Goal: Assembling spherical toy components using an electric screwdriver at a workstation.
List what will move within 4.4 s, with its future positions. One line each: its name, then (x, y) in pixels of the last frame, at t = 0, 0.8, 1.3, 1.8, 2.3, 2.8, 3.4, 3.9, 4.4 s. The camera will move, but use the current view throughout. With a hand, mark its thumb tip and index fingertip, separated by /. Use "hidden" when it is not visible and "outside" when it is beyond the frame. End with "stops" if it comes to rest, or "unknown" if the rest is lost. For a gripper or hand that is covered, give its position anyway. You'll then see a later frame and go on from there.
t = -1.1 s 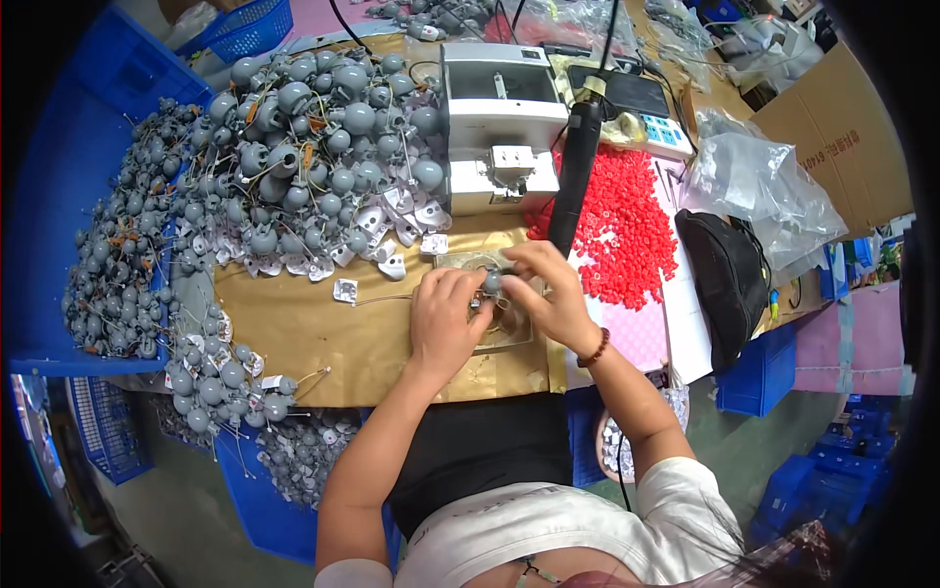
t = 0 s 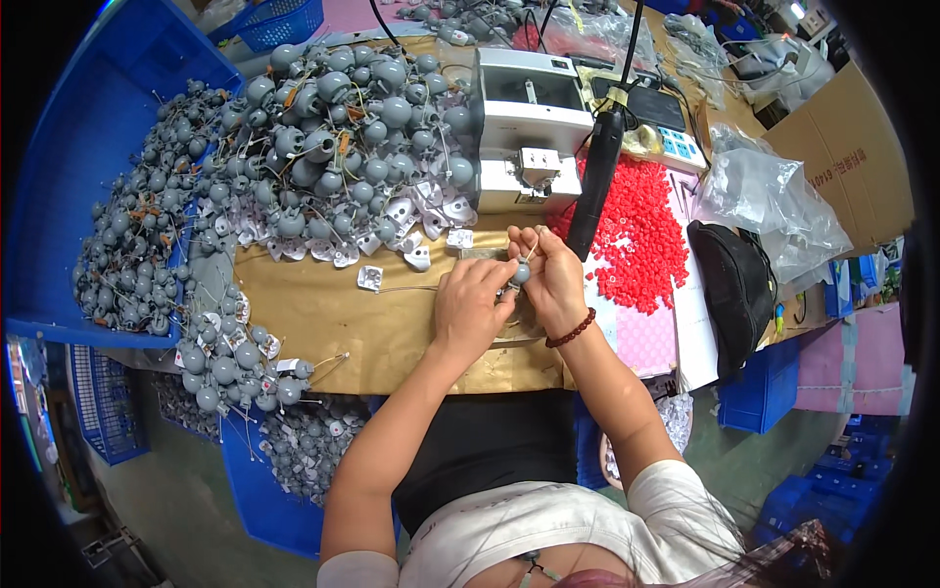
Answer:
gray ball toy assembly with cords: (519, 272) (517, 269) (531, 260) (223, 314) hidden hidden hidden hidden hidden
gray ball toy assembly with cords: (460, 172) (460, 172) (460, 172) (460, 172) (460, 172) (460, 172) (460, 172) (443, 157) (456, 124)
small white plastic plate: (370, 278) (370, 278) (370, 278) (370, 278) (372, 273) (515, 307) (512, 291) (496, 286) (505, 287)
small red plastic piece: hidden hidden hidden hidden hidden (620, 257) (557, 294) (529, 291) (502, 289)
left hand: (508, 296)/(512, 268) (509, 291)/(509, 263) (515, 287)/(516, 260) (237, 339)/(218, 312) (383, 287)/(372, 278) (500, 318)/(503, 304) (497, 303)/(503, 285) (446, 185)/(462, 160) (461, 180)/(462, 49)
right hand: (544, 228)/(534, 228) (554, 224)/(546, 222) (558, 222)/(544, 220) (619, 253)/(616, 237) (623, 250)/(623, 246) (623, 258)/(624, 255) (561, 292)/(557, 282) (498, 301)/(505, 291) (542, 266)/(548, 252)

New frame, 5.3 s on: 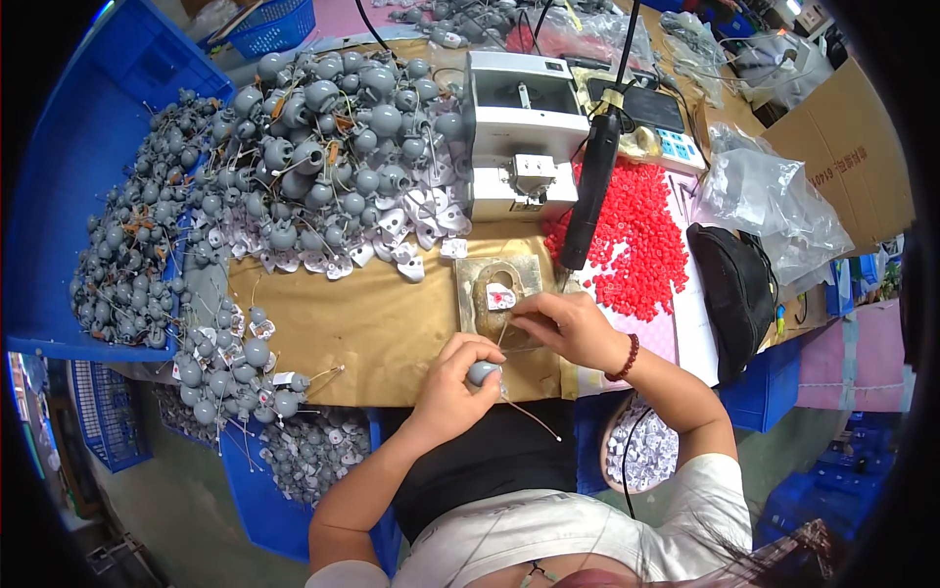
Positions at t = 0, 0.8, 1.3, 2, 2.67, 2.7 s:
gray ball toy assembly with cords: (483, 375) (492, 322) (496, 292) stops
left hand: (491, 375)/(494, 361) (472, 336)/(487, 300) (479, 328)/(496, 299) (482, 329)/(494, 308) (499, 307)/(500, 281) (500, 306)/(500, 281)
right hand: (521, 327)/(514, 310) (532, 324)/(503, 299) (536, 285)/(531, 258) (501, 292)/(519, 277) (555, 241)/(583, 205) (567, 226)/(597, 194)

